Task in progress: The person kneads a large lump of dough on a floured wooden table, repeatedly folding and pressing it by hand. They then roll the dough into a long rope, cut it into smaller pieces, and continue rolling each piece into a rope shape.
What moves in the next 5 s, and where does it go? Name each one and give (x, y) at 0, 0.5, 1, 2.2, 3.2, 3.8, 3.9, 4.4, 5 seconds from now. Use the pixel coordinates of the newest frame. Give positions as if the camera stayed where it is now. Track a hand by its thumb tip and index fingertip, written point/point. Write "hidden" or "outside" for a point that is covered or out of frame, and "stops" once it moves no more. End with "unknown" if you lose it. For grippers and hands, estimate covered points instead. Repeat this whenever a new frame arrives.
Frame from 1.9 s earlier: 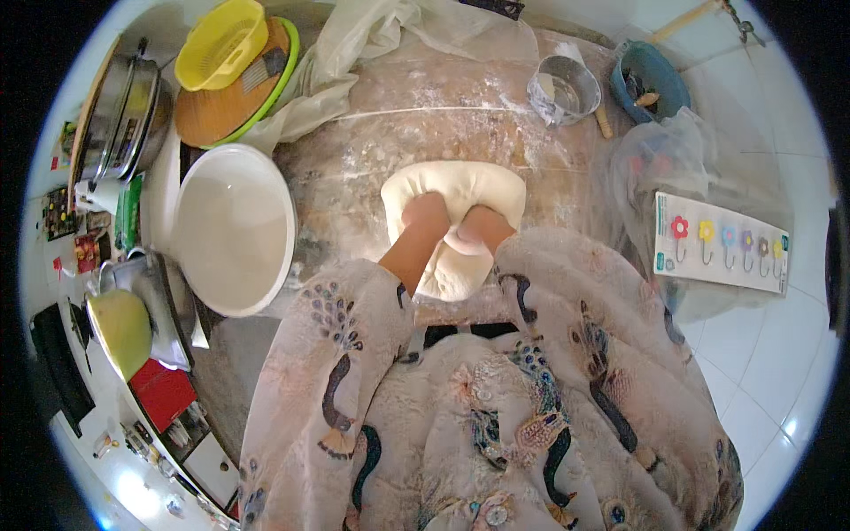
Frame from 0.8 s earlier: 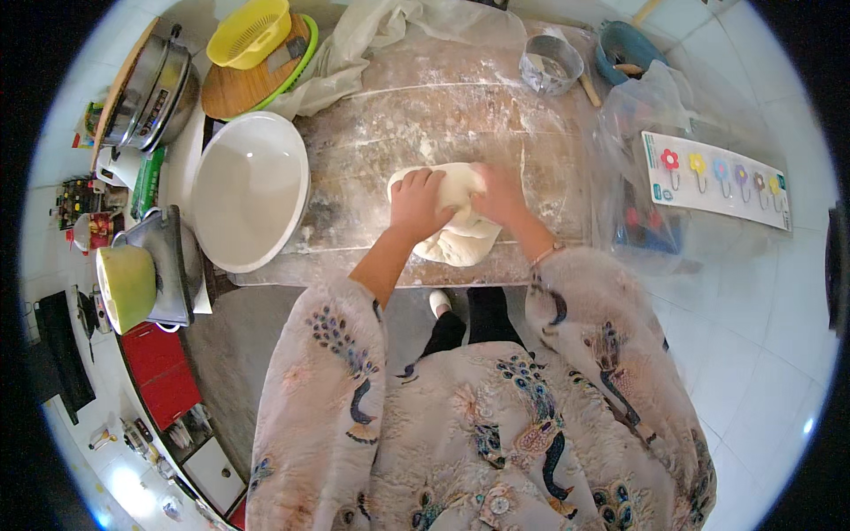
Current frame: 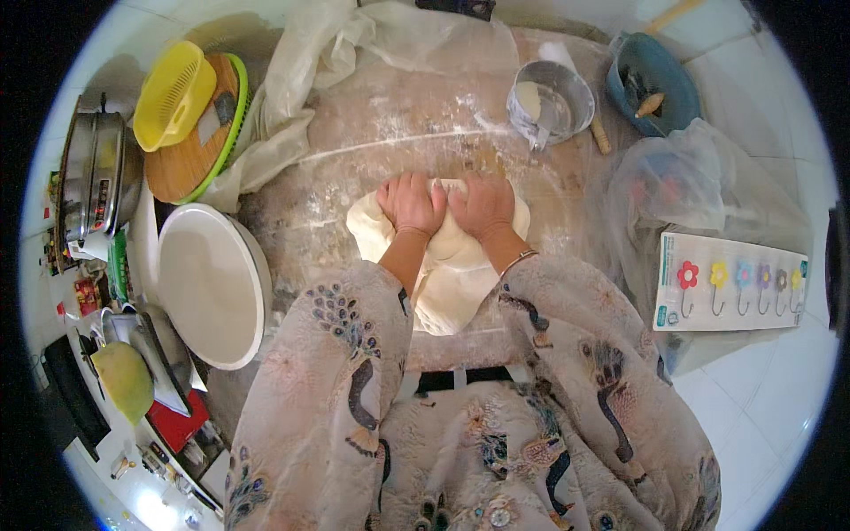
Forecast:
large lump of dough: (445, 246) (435, 278) (446, 275) (449, 266) (436, 270) (435, 235) (434, 226) (430, 263) (437, 224)
left hand: (437, 186)/(426, 175) (403, 215)/(398, 214) (417, 270)/(406, 243) (446, 262)/(441, 240) (410, 243)/(403, 243) (401, 201)/(393, 188) (393, 179)/(386, 174) (413, 304)/(394, 276) (431, 253)/(398, 214)
right hand: (455, 191)/(466, 183) (427, 225)/(438, 215) (451, 274)/(458, 237) (490, 281)/(498, 255) (427, 246)/(440, 223) (428, 190)/(438, 163) (425, 169)/(436, 146) (394, 231)/(419, 213) (415, 187)/(425, 170)

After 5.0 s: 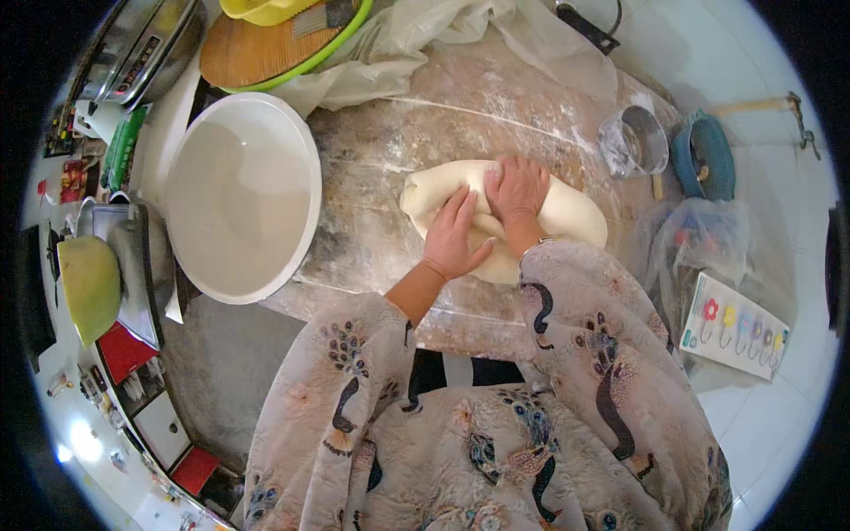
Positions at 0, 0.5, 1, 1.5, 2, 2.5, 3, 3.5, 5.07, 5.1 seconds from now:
large lump of dough: (502, 216) (496, 240) (504, 265) (516, 203) (502, 299) (493, 200) (472, 226) (469, 260) (491, 216) (491, 215)
left hand: (489, 242)/(473, 193) (491, 168)/(483, 167) (493, 273)/(493, 240) (522, 157)/(511, 148) (475, 302)/(475, 267) (475, 155)/(460, 158) (451, 190)/(437, 183) (446, 261)/(438, 228) (499, 164)/(480, 164) (500, 159)/(481, 161)
right hand: (489, 175)/(501, 163) (527, 174)/(526, 172) (519, 277)/(536, 252) (555, 161)/(562, 161) (504, 336)/(522, 291) (513, 172)/(531, 165) (471, 194)/(481, 188) (468, 257)/(478, 227) (526, 179)/(532, 177) (528, 174)/(533, 175)

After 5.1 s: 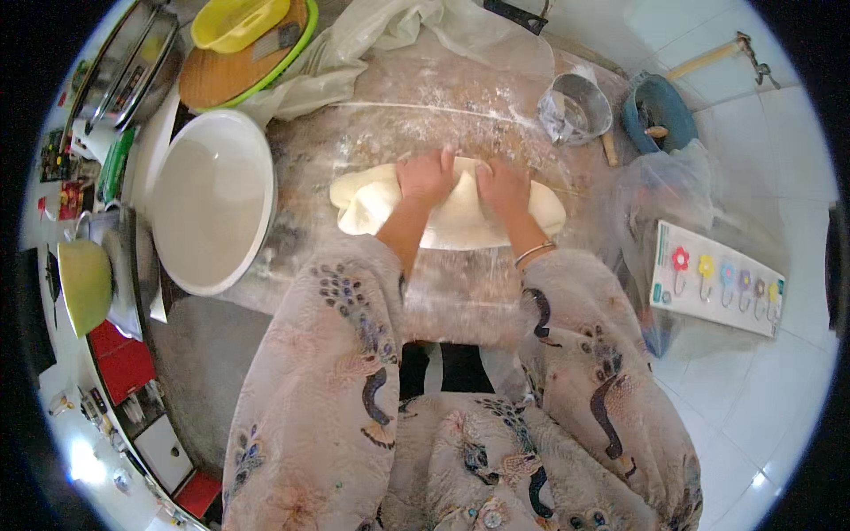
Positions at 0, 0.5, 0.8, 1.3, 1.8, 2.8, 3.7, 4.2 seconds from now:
large lump of dough: (452, 203) (441, 250) (441, 219) (438, 232) (448, 250) (438, 264) (444, 223) (436, 206)
left hand: (452, 148)/(437, 154) (408, 264)/(397, 236) (414, 195)/(404, 174) (400, 180)/(383, 196) (460, 248)/(456, 211) (392, 267)/(379, 243) (387, 267)/(360, 236) (389, 194)/(375, 173)
right hand: (482, 160)/(490, 162) (438, 259)/(448, 230) (439, 182)/(451, 164) (447, 177)/(446, 198) (499, 229)/(507, 216) (441, 266)/(450, 238) (506, 226)/(522, 204) (499, 159)/(511, 146)

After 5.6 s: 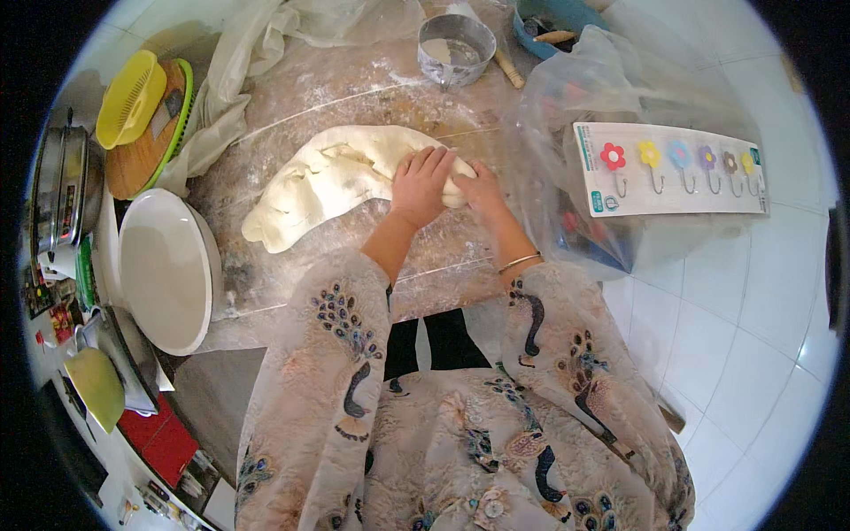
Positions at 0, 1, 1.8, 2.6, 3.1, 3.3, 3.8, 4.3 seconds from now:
small piece of dough: (458, 182) (413, 69) (392, 116) (390, 110) (403, 250) (404, 254) (404, 254) (408, 265)
left hand: (448, 195)/(454, 148) (407, 267)/(406, 233) (354, 265)/(328, 249) (355, 264)/(329, 248) (386, 290)/(363, 255) (394, 290)/(371, 260) (396, 286)/(381, 261) (404, 286)/(387, 258)
right hand: (450, 173)/(458, 161) (409, 94)/(420, 65) (452, 54)/(454, 47) (387, 108)/(380, 92) (394, 244)/(388, 227) (389, 241)/(386, 217) (381, 240)/(379, 212) (378, 240)/(374, 211)

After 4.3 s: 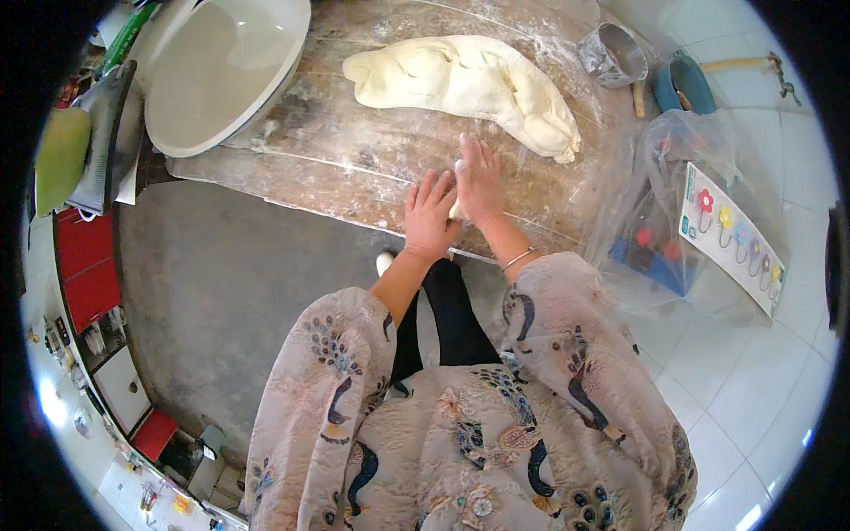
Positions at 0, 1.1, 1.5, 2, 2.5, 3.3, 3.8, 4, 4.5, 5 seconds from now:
large lump of dough: (465, 82) (465, 82) (465, 82) (465, 82) (465, 82) (482, 82) (476, 70) (480, 63) (482, 96) (487, 68)
small piece of dough: (458, 207) (482, 191) (449, 151) (486, 166) (480, 177) hidden hidden hidden hidden hidden
left hand: (456, 220)/(460, 183) (476, 214)/(472, 177) (441, 180)/(433, 146) (450, 176)/(453, 150) (471, 193)/(469, 169) (461, 85)/(461, 56) (476, 57)/(466, 28) (476, 29)/(469, 22) (484, 109)/(479, 87) (492, 31)/(480, 28)
right hand: (464, 161)/(475, 133) (497, 150)/(506, 129) (460, 127)/(483, 106) (525, 154)/(528, 140) (557, 151)/(571, 142) (485, 70)/(508, 50) (492, 34)/(519, 20) (500, 33)/(515, 33) (490, 119)/(504, 100) (512, 43)/(516, 46)

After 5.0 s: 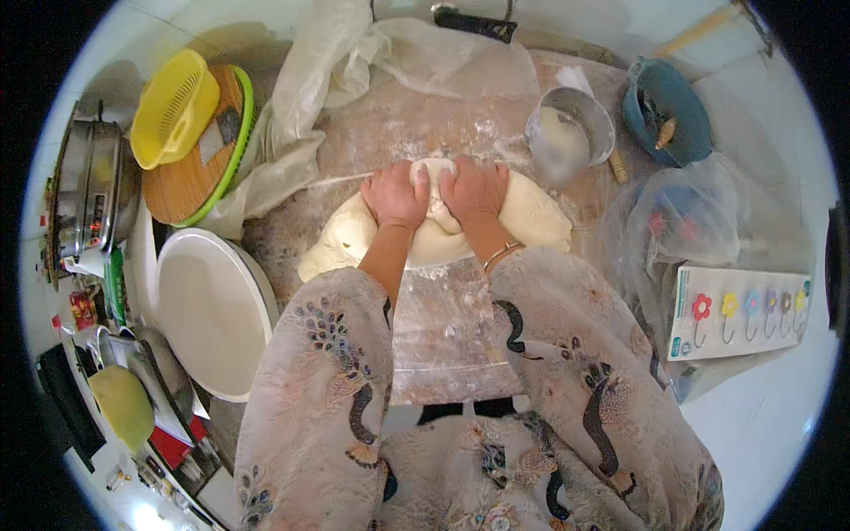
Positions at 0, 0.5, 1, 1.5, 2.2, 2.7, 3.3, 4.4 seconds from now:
large lump of dough: (436, 216) (457, 295) (459, 284) (432, 302) (427, 299) (452, 291) (440, 273) (449, 295)
left hand: (422, 173)/(410, 169) (458, 275)/(446, 263) (350, 278)/(342, 275) (355, 316)/(340, 313) (357, 329)/(354, 323) (435, 286)/(417, 265) (402, 231)/(387, 223) (433, 283)/(408, 259)
right hand: (448, 173)/(456, 166) (498, 271)/(495, 255) (561, 282)/(563, 272) (434, 310)/(431, 274) (483, 186)/(449, 178) (444, 288)/(450, 250) (405, 219)/(412, 177) (445, 292)/(450, 255)

